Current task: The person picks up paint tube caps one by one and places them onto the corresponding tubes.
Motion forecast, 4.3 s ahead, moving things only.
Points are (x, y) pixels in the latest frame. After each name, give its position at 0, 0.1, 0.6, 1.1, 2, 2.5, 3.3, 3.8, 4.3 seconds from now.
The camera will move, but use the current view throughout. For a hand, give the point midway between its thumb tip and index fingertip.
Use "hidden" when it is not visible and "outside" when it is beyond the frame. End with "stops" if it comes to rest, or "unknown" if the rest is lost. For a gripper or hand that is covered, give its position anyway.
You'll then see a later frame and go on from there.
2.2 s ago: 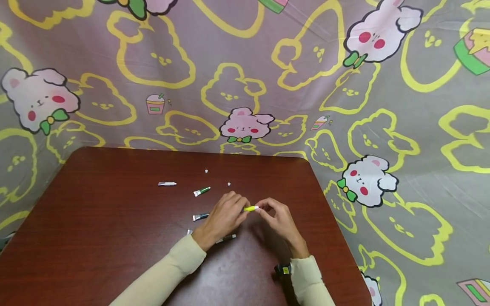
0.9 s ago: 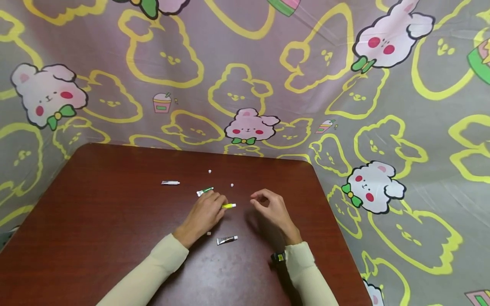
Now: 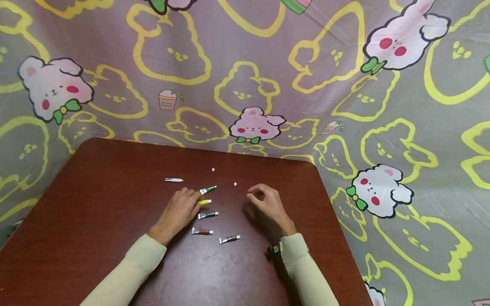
yellow paint tube: (203, 202) (200, 202) (186, 207) (177, 210) (179, 211) (174, 213) stops
left hand: (199, 204) (195, 204) (178, 206) (172, 209) (171, 210) (180, 202) (196, 190) (204, 189) (205, 190)
right hand: (248, 195) (248, 194) (244, 193) (242, 190) (240, 188) (240, 186) (239, 187) (237, 187) (234, 187)

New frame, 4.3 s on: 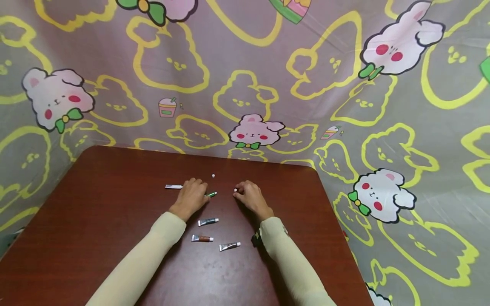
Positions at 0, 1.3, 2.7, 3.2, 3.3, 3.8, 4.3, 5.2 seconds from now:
green paint tube: (211, 195) (213, 195) (212, 208) (215, 212) (214, 213) (216, 217) stops
small white cap: (236, 190) (239, 193) (241, 205) (240, 210) (238, 210) (233, 214) (227, 219) (225, 219)
left hand: (205, 195) (206, 196) (205, 210) (208, 213) (208, 214) (209, 218) (212, 222) (213, 222)
right hand: (234, 192) (239, 194) (240, 207) (239, 211) (237, 212) (231, 216) (226, 221) (223, 221)

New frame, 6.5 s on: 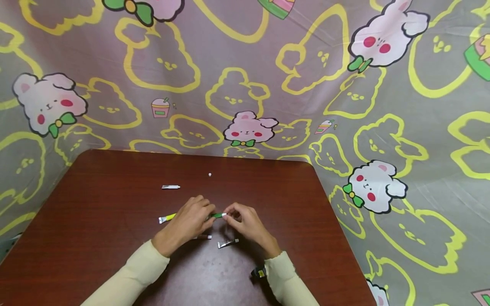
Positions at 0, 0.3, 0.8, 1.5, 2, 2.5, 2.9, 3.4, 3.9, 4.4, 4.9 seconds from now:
green paint tube: (217, 216) (219, 215) (219, 216) (219, 215) (221, 216) (220, 213) (217, 211) (212, 206) stops
small white cap: (224, 214) (226, 214) (225, 215) (226, 215) (228, 214) (227, 212) (223, 210) (217, 206) (215, 204) (218, 206) (218, 207)
left hand: (213, 217) (215, 217) (215, 217) (217, 217) (218, 218) (216, 216) (213, 213) (208, 207) stops
right hand: (224, 216) (225, 217) (224, 217) (226, 217) (228, 216) (226, 213) (226, 207) (224, 198) (224, 192) (222, 186) (220, 181)

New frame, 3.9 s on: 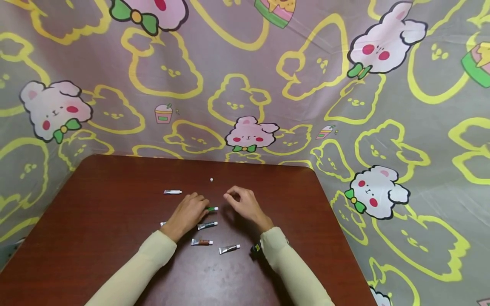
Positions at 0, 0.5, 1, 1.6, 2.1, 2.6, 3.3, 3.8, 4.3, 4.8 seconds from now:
white paint tube: (173, 192) (173, 192) (173, 192) (173, 192) (173, 192) (177, 192) (183, 191) (180, 190) (184, 190) (190, 192)
left hand: (207, 210) (209, 211) (210, 211) (207, 210) (191, 201) (185, 194) (178, 191) (174, 193) (175, 192) (180, 194)
right hand: (225, 196) (224, 191) (222, 185) (221, 181) (220, 181) (219, 179) (214, 178) (210, 180) (210, 181) (211, 185)

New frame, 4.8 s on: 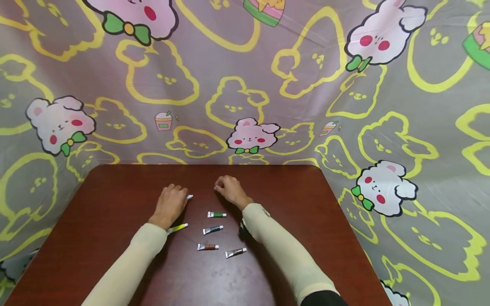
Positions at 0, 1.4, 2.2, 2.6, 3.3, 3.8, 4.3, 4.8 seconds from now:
white paint tube: (189, 197) (207, 211) (213, 218) (216, 221) stops
small white cap: hidden (223, 210) (225, 215) (225, 218) (224, 221) (223, 222) (227, 221) (227, 220)
left hand: (183, 198) (205, 212) (210, 218) (214, 221) (216, 223) stops
right hand: (215, 188) (221, 210) (224, 217) (223, 220) (220, 224) (221, 223) (227, 220) (224, 223)

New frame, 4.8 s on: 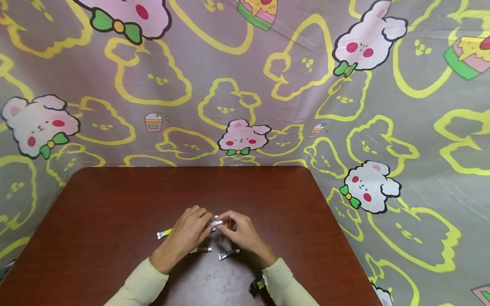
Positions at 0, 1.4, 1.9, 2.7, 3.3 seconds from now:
white paint tube: (215, 224) (217, 222) (222, 222) (231, 221) (239, 217)
small white cap: (220, 222) (223, 221) (229, 221) (238, 219) (245, 216)
left hand: (212, 224) (216, 224) (221, 223) (231, 223) (237, 218)
right hand: (217, 224) (222, 223) (227, 222) (238, 222) (251, 226)

